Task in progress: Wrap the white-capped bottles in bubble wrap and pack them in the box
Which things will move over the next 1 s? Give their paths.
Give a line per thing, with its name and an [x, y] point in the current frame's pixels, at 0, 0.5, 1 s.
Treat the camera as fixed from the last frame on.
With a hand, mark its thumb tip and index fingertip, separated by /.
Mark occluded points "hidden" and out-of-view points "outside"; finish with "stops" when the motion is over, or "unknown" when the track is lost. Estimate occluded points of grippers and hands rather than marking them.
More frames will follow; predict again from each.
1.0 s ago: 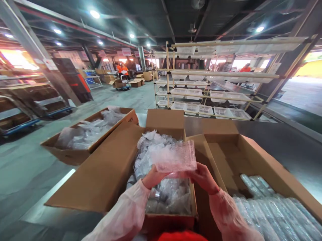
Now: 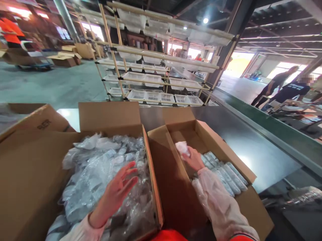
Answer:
bubble-wrapped bottle: [182, 149] [188, 156] [195, 164]
left hand: [136, 176]/[134, 164] [103, 175]/[105, 174] [114, 159]/[115, 154]
right hand: [181, 158]/[183, 153] [192, 150]/[190, 149] [130, 155]/[128, 158]

